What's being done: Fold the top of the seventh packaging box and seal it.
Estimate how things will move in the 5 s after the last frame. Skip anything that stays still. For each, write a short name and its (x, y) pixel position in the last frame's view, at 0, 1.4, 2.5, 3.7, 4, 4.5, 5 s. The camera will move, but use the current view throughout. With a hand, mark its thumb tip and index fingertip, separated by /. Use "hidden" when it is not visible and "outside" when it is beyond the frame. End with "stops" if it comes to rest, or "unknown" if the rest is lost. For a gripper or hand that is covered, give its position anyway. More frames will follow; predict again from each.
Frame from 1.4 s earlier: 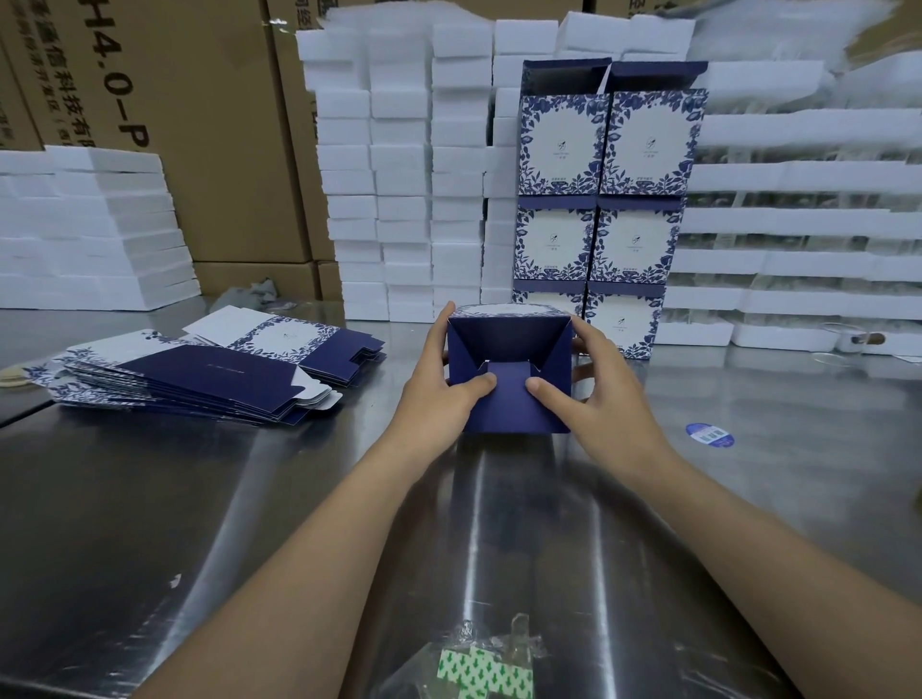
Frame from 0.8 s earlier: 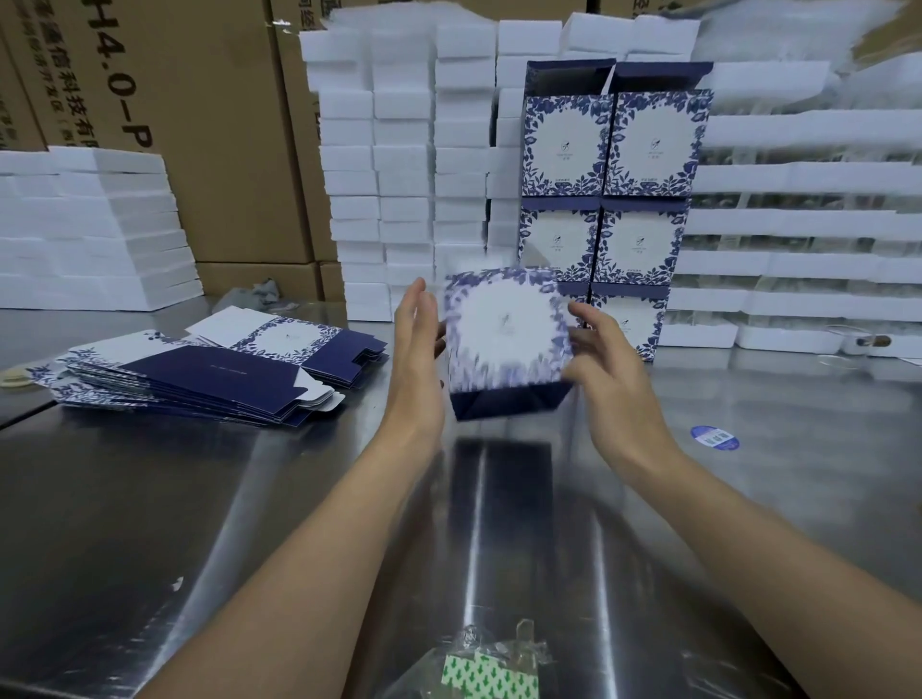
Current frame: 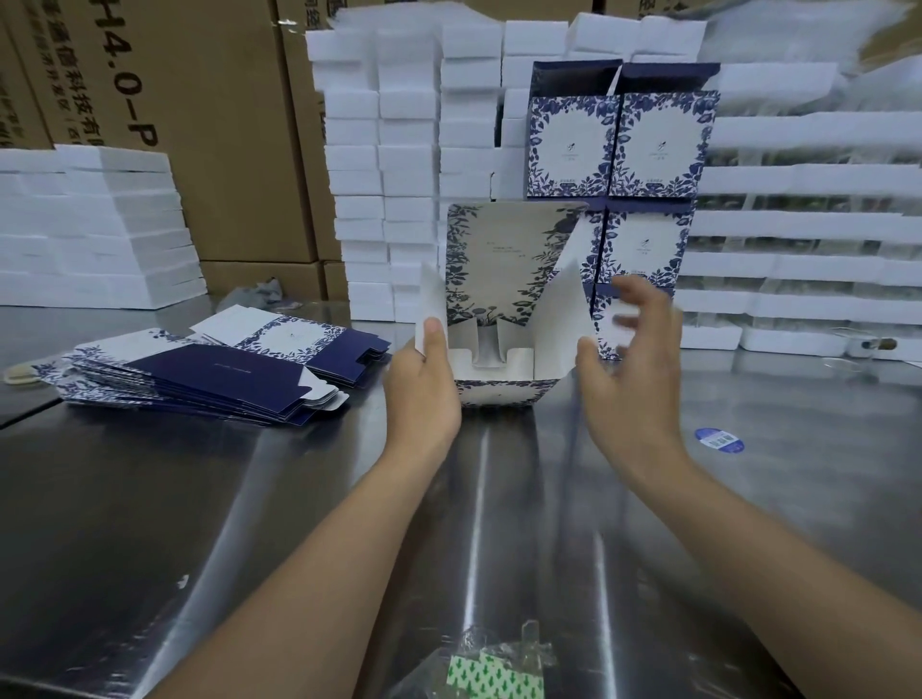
navy and white floral packaging box: (504, 343) (575, 347) (489, 325) (540, 295) (509, 298) (515, 344) (568, 338)
left hand: (427, 318)/(438, 371) (533, 360)/(559, 286) (446, 340)/(446, 371) (494, 351)/(494, 386) (472, 360)/(474, 386) (455, 369)/(460, 392) (516, 333)/(488, 337)
right hand: (590, 344)/(599, 291) (567, 297)/(551, 330) (465, 378)/(468, 391) (520, 364)/(530, 389) (524, 371)/(526, 393) (570, 301)/(580, 266) (609, 336)/(613, 379)

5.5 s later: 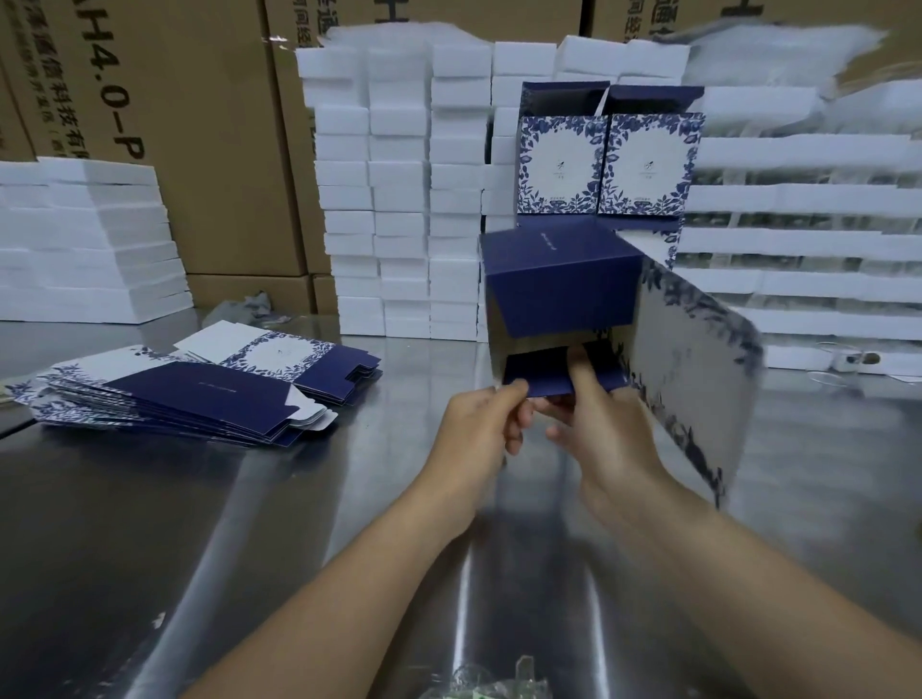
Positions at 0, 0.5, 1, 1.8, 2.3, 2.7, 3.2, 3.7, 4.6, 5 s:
navy and white floral packaging box: (562, 310) (534, 307) (526, 308) (515, 350) (506, 355) (508, 410) (506, 409) (506, 409) (506, 385) (505, 391)
left hand: (521, 384)/(524, 422) (514, 375)/(501, 415) (511, 377)/(499, 417) (462, 350)/(457, 379) (423, 300)/(458, 287) (473, 331)/(459, 329) (510, 370)/(509, 360) (493, 376)/(493, 362) (470, 399)/(472, 317) (486, 381)/(485, 356)
right hand: (575, 348)/(546, 374) (530, 388)/(538, 414) (544, 386)/(561, 409) (577, 319)/(574, 290) (548, 339)/(562, 305) (525, 378)/(552, 305) (520, 379)/(515, 360) (533, 376)/(530, 368) (542, 407)/(539, 329) (525, 395)/(527, 358)

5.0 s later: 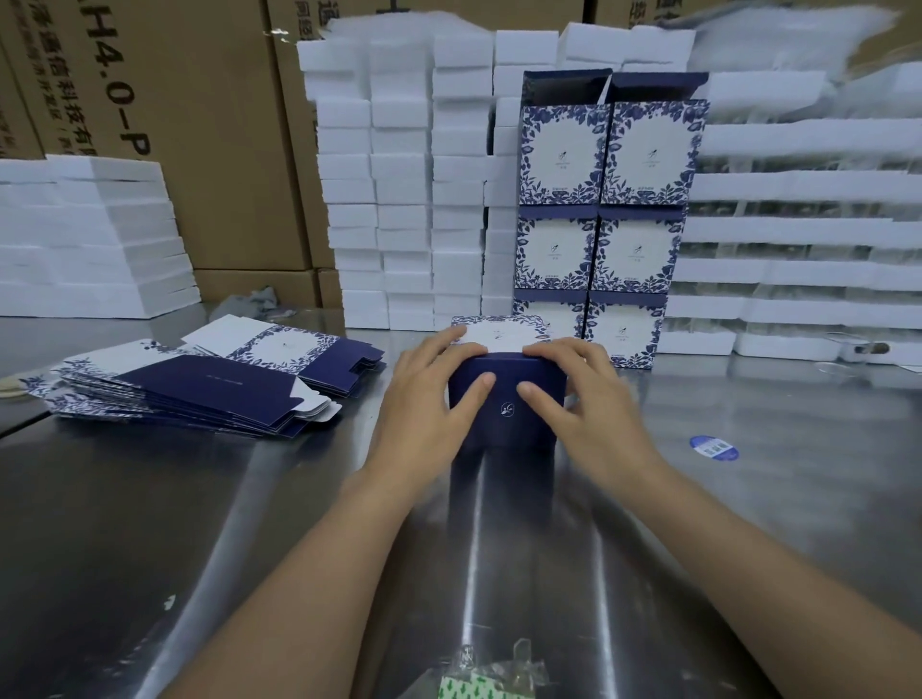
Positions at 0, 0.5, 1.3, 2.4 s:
navy and white floral packaging box: (506, 382) (508, 387) (502, 384) (509, 358)
left hand: (487, 372)/(486, 347) (497, 372)/(503, 372) (465, 367)/(470, 369) (470, 288)/(496, 269)
right hand: (526, 386)/(527, 349) (523, 377)/(519, 378) (553, 374)/(554, 379) (471, 433)/(499, 290)

